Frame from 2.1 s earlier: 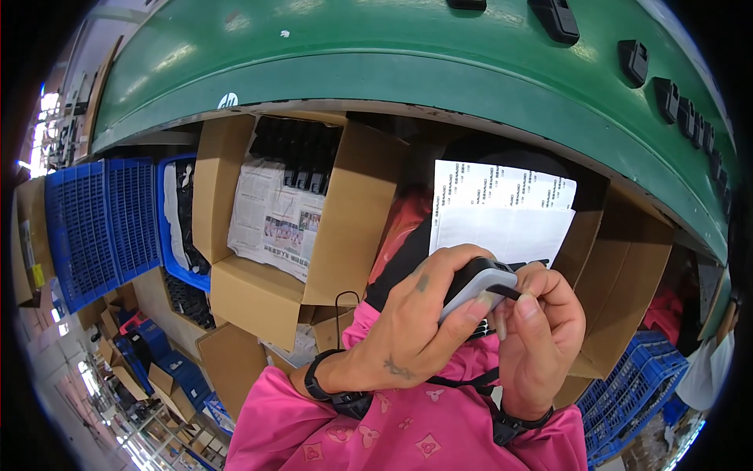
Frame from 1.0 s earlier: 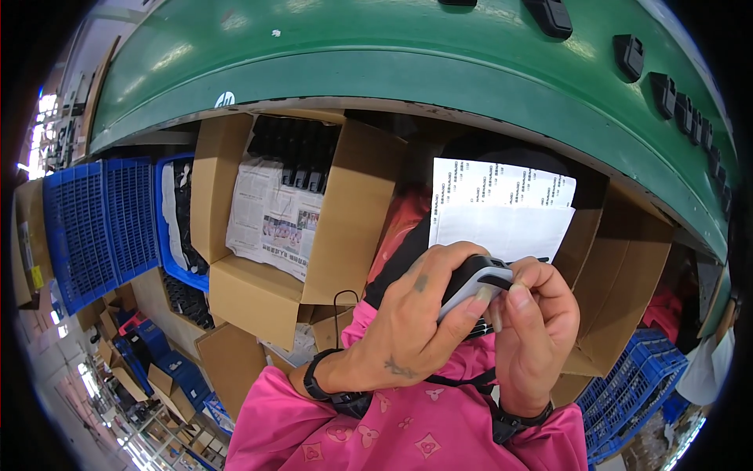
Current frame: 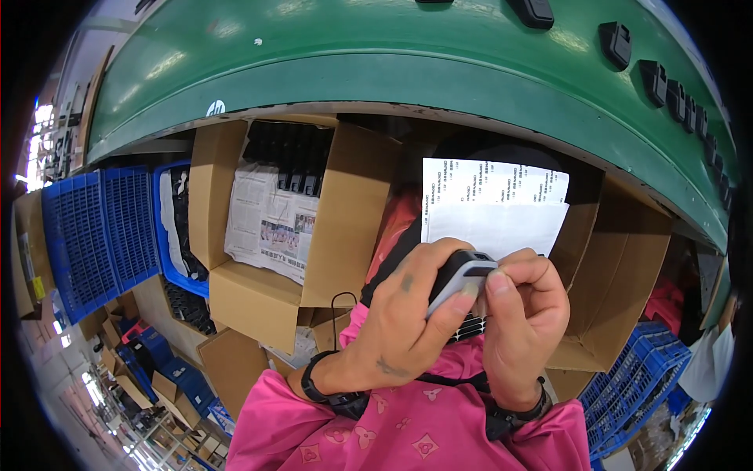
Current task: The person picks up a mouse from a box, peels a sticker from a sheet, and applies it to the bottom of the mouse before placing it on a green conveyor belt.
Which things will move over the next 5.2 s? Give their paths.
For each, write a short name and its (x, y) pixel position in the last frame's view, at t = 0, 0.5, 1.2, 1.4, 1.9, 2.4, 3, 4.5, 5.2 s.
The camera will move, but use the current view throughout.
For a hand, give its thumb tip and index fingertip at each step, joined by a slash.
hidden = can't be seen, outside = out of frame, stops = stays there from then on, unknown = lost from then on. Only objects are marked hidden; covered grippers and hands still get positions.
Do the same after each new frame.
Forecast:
black mouse with grey underside: (460, 280) (349, 224) (267, 177) stops
black mouse with grey underside: outside outside outside outside outside outside (493, 250) (502, 298) (491, 296)
black sticker strip: (478, 272) (387, 208) hidden hidden hidden hidden hidden hidden hidden
black sticker strip: hidden hidden hidden hidden hidden hidden (533, 288) (515, 291) (504, 288)
left hand: (465, 294)/(461, 246) (395, 214)/(394, 202) (284, 182)/(275, 181) (286, 184)/(279, 176) (344, 184)/(322, 164) outside (500, 269)/(497, 218) (507, 314)/(512, 260) (497, 315)/(503, 259)
right hand: (500, 277)/(507, 278) (610, 229)/(604, 239) (673, 200)/(660, 199) (670, 194)/(658, 194) (658, 196)/(642, 187) (546, 276)/(554, 260) (550, 283)/(552, 284) (539, 298)/(541, 303) (522, 290)/(533, 296)

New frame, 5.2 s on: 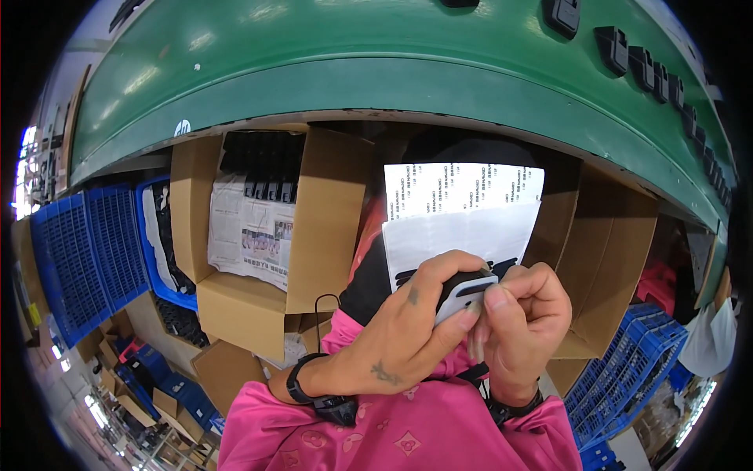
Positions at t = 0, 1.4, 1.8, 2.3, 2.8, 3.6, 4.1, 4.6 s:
black mouse with grey underside: (464, 296) (417, 207) (435, 201) (454, 256) (462, 275) (457, 278) (408, 251) (234, 200)
black sticker strip: (474, 288) (404, 248) (434, 241) hidden hidden hidden (399, 294) hidden
black sticker strip: hidden hidden hidden (487, 272) (481, 274) (473, 273) (410, 220) hidden
left hand: (469, 316)/(471, 259) (381, 217)/(428, 172) (426, 212)/(434, 156) (459, 280)/(458, 224) (470, 298)/(463, 236) (467, 299)/(456, 241) (389, 250)/(416, 216) (245, 197)/(231, 195)
right hand: (493, 290)/(506, 295) (435, 285)/(441, 263) (432, 270)/(436, 265) (518, 279)/(512, 277) (517, 280)/(510, 272) (502, 268)/(498, 268) (555, 212)/(548, 223) (627, 142)/(614, 134)

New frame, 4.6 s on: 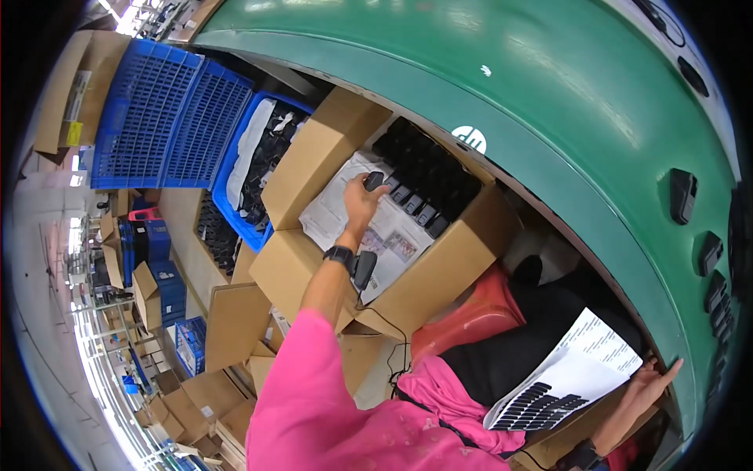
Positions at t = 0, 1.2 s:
left hand: (389, 189)/(374, 175) (692, 211)/(682, 140)
right hand: (682, 357)/(678, 344) (645, 376)/(646, 366)

